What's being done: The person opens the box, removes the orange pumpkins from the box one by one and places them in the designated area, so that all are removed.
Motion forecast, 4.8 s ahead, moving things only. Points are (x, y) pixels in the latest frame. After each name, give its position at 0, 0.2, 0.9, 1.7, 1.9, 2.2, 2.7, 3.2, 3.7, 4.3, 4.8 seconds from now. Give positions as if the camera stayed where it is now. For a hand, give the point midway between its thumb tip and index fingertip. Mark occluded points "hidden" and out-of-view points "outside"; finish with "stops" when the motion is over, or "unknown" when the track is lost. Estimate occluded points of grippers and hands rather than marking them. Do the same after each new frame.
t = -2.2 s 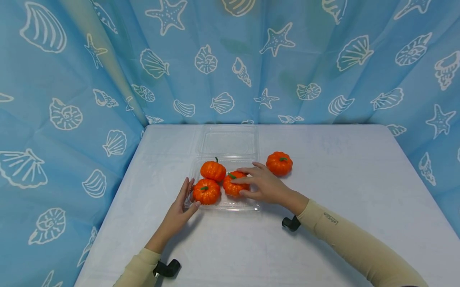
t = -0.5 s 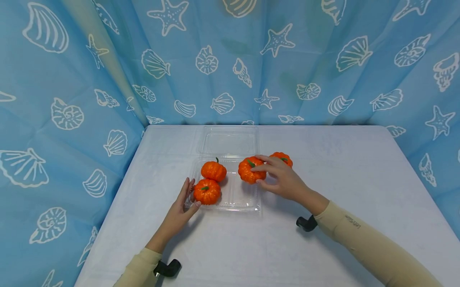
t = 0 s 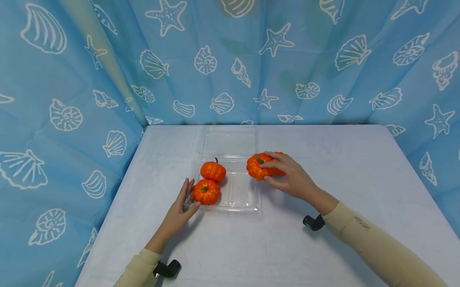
small orange pumpkin: (260, 167) (266, 164) (292, 155) (305, 164) stops
right hand: (265, 172) (271, 170) (297, 162) (307, 168) (305, 168) (306, 168) (306, 168) (306, 167) (302, 163) (290, 159) (275, 159)

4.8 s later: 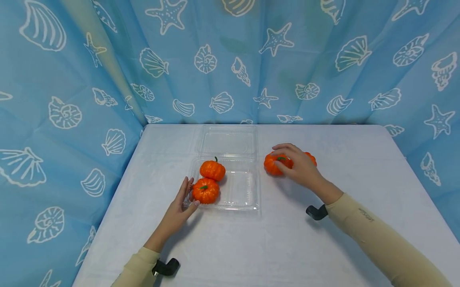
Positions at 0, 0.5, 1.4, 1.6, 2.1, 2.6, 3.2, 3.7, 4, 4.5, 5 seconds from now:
small orange pumpkin: (212, 170) (212, 170) (212, 170) (212, 170) (212, 170) (213, 170) (224, 171) (222, 171) (221, 171) (223, 172) (225, 171)
right hand: (275, 159) (257, 156) (231, 153) (226, 155) (218, 165) (219, 167) (231, 169) (227, 168) (226, 167) (228, 168) (231, 168)

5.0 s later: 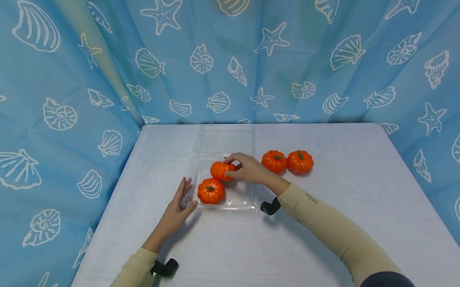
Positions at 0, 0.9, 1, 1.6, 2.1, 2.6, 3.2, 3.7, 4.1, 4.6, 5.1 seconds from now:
small orange pumpkin: (223, 171) (223, 168) (223, 168) (225, 167) (230, 167) (238, 165) (246, 165) (257, 167) (267, 171) (273, 179) (273, 180)
right hand: (229, 168) (230, 169) (230, 169) (231, 169) (235, 168) (244, 168) (252, 168) (264, 171) (273, 176) (279, 183) (278, 185)

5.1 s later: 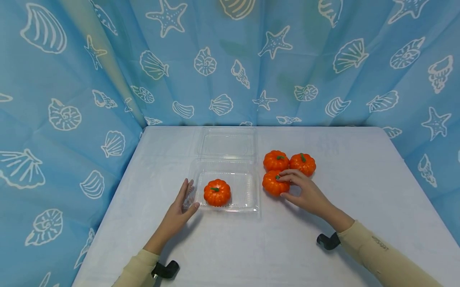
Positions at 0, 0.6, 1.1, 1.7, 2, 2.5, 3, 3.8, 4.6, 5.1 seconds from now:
right hand: (280, 187) (282, 188) (282, 189) (283, 187) (282, 184) (272, 177) (257, 171) (236, 163) (224, 175) (221, 185)

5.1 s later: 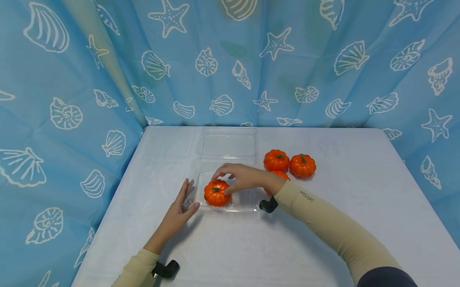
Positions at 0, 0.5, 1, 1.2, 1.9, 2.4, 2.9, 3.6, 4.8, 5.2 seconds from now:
small orange pumpkin: (217, 193) (217, 194) (218, 194) (218, 193) (226, 189) (227, 182) (232, 179) (245, 172) (277, 168) (289, 168)
right hand: (222, 186) (223, 188) (224, 189) (224, 189) (230, 185) (233, 180) (238, 176) (251, 171) (281, 168) (294, 166)

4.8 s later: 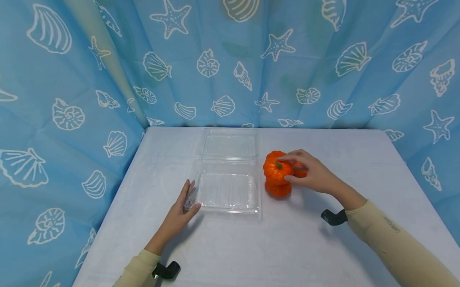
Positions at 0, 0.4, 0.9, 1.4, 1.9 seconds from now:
small orange pumpkin: (278, 169) (290, 169) (304, 179) (306, 186) (305, 187)
right hand: (283, 169) (295, 167) (308, 178) (310, 184) (308, 184)

